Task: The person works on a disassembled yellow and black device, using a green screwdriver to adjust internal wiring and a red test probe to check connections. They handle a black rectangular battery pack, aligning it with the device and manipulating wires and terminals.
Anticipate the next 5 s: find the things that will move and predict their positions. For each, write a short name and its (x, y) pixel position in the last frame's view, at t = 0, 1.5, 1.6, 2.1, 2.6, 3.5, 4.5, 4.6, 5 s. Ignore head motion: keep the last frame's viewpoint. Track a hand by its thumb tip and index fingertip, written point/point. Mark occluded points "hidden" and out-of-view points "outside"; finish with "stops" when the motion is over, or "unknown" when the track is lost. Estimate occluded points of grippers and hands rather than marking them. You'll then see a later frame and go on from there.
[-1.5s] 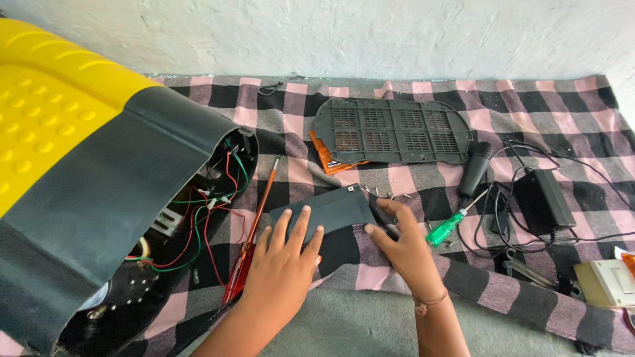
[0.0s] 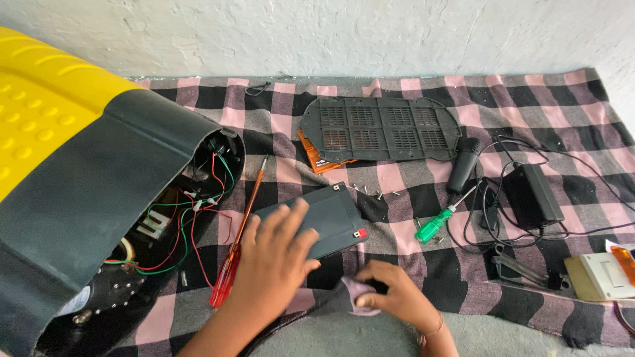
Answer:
black rectangular battery: (314, 222) (312, 202) (312, 202) (317, 202) (312, 206) stops
pink and black checkered cloth: (377, 208) (367, 215) (366, 218) (372, 217) (368, 221) (361, 218) (363, 219) (363, 216) (368, 217)
left hand: (318, 271)/(311, 236) (314, 288)/(283, 265) (313, 313)/(283, 289) (301, 259)/(279, 243) (302, 278)/(288, 279) (300, 284)/(284, 292) (303, 265)/(295, 266) (306, 274)/(298, 271) (305, 286)/(295, 276)
right hand: (357, 309)/(359, 280) (351, 250)/(355, 233) (348, 288)/(356, 263) (330, 252)/(346, 233) (327, 291)/(330, 278) (317, 290)/(311, 280) (325, 279)/(326, 259) (324, 276)/(329, 255) (326, 280)/(330, 267)

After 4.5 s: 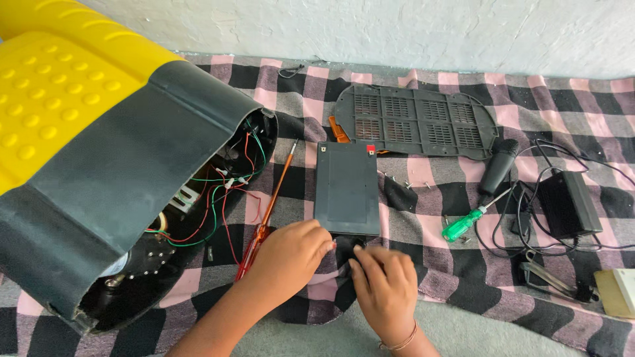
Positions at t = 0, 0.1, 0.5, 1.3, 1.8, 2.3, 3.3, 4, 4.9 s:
left hand: (335, 246)/(326, 245) (337, 254)/(329, 250) (334, 265)/(325, 255) (333, 240)/(318, 242) (334, 241)/(317, 243) (307, 251)/(294, 246) (333, 240)/(315, 236) (327, 237)/(317, 201) (346, 257)/(327, 238)
right hand: (354, 261)/(359, 242) (353, 258)/(361, 239) (353, 263)/(359, 250) (359, 258)/(357, 238) (355, 260)/(352, 238) (327, 265)/(321, 232) (357, 249)/(386, 235) (362, 251)/(389, 232) (374, 249)/(379, 245)

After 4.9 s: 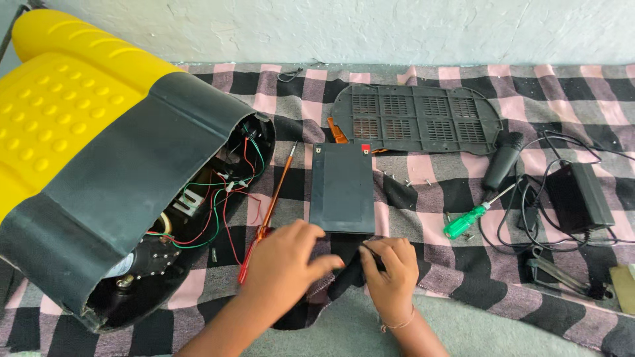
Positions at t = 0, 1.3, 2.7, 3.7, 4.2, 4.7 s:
left hand: (333, 257)/(315, 239) (347, 250)/(333, 252) (338, 247)/(340, 235) (350, 252)/(348, 244) (330, 251)/(330, 247) (351, 254)/(353, 248)
right hand: (364, 248)/(368, 244) (367, 246)/(371, 262) (393, 252)/(392, 253) (390, 263)/(389, 256) (392, 259)/(392, 248) (396, 256)/(399, 243)

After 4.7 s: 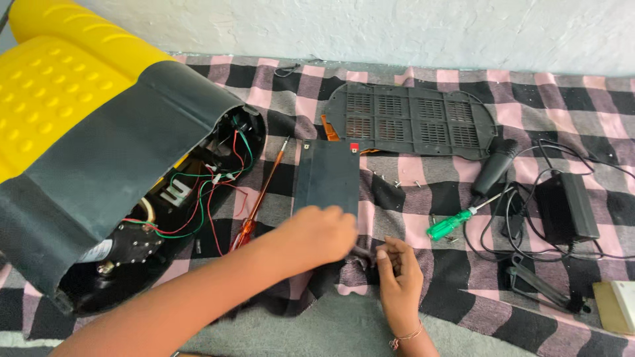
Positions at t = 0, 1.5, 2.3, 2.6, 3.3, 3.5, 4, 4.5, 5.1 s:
left hand: (335, 245)/(337, 239) (302, 231)/(296, 221) (296, 236)/(288, 219) (302, 247)/(294, 234) (323, 265)/(319, 254) (324, 267)/(321, 253) (323, 265)/(321, 251) (300, 231)/(283, 231) (296, 228)/(296, 206)
right hand: (382, 252)/(386, 240) (353, 251)/(356, 245) (342, 252)/(343, 247) (354, 247)/(362, 241) (358, 241)/(367, 209) (357, 241)/(363, 205) (354, 242)/(362, 209) (350, 244)/(363, 215) (340, 243)/(367, 215)

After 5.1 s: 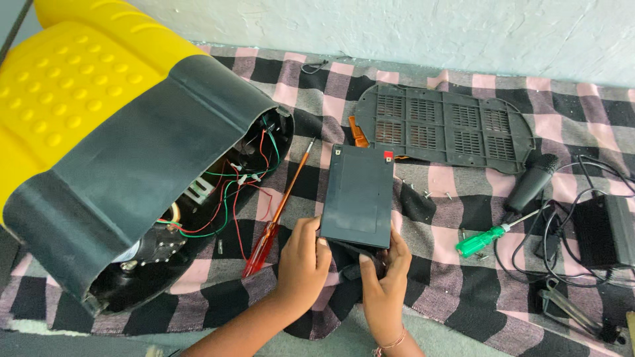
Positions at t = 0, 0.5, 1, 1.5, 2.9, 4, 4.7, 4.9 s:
green-handled screwdriver: (497, 232) (497, 232) (497, 232) (497, 232) (502, 236) (457, 192) (458, 197) (459, 198)
left hand: (319, 239)/(319, 216) (341, 281)/(348, 268) (326, 248)/(314, 214) (327, 248)/(314, 213) (335, 238)/(322, 207) stops
right hand: (363, 256)/(392, 228) (355, 281)/(360, 264) (321, 219)/(340, 178) (317, 176)/(340, 138) (456, 234)/(481, 238) (495, 214)/(503, 204) (495, 222)/(502, 213) (497, 223)/(503, 214)

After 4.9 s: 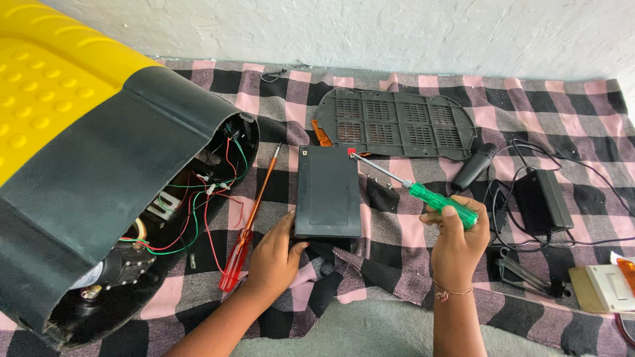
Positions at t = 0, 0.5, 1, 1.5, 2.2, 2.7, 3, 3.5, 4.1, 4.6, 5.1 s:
green-handled screwdriver: (416, 189) (463, 214) (372, 134) (363, 133) (362, 134) (373, 140) (394, 146) (446, 180) (336, 234) (310, 214) (323, 210)
left hand: (308, 242)/(289, 214) (306, 243)/(290, 214) (308, 244)/(291, 215) (307, 244)/(290, 214) (309, 243)/(291, 214) (310, 243)/(291, 215) (308, 243)/(291, 214) (308, 244)/(291, 214) (303, 244)/(291, 214) (306, 250)/(300, 231) (300, 245)/(289, 218)
right hand: (450, 208)/(454, 199) (539, 224)/(517, 202) (449, 109)/(413, 118) (432, 106)/(397, 116) (430, 106)/(396, 117) (442, 118)/(408, 131) (466, 129)/(433, 137) (523, 186)/(485, 187) (330, 307)/(329, 278) (279, 272)/(290, 247) (290, 268)/(303, 244)

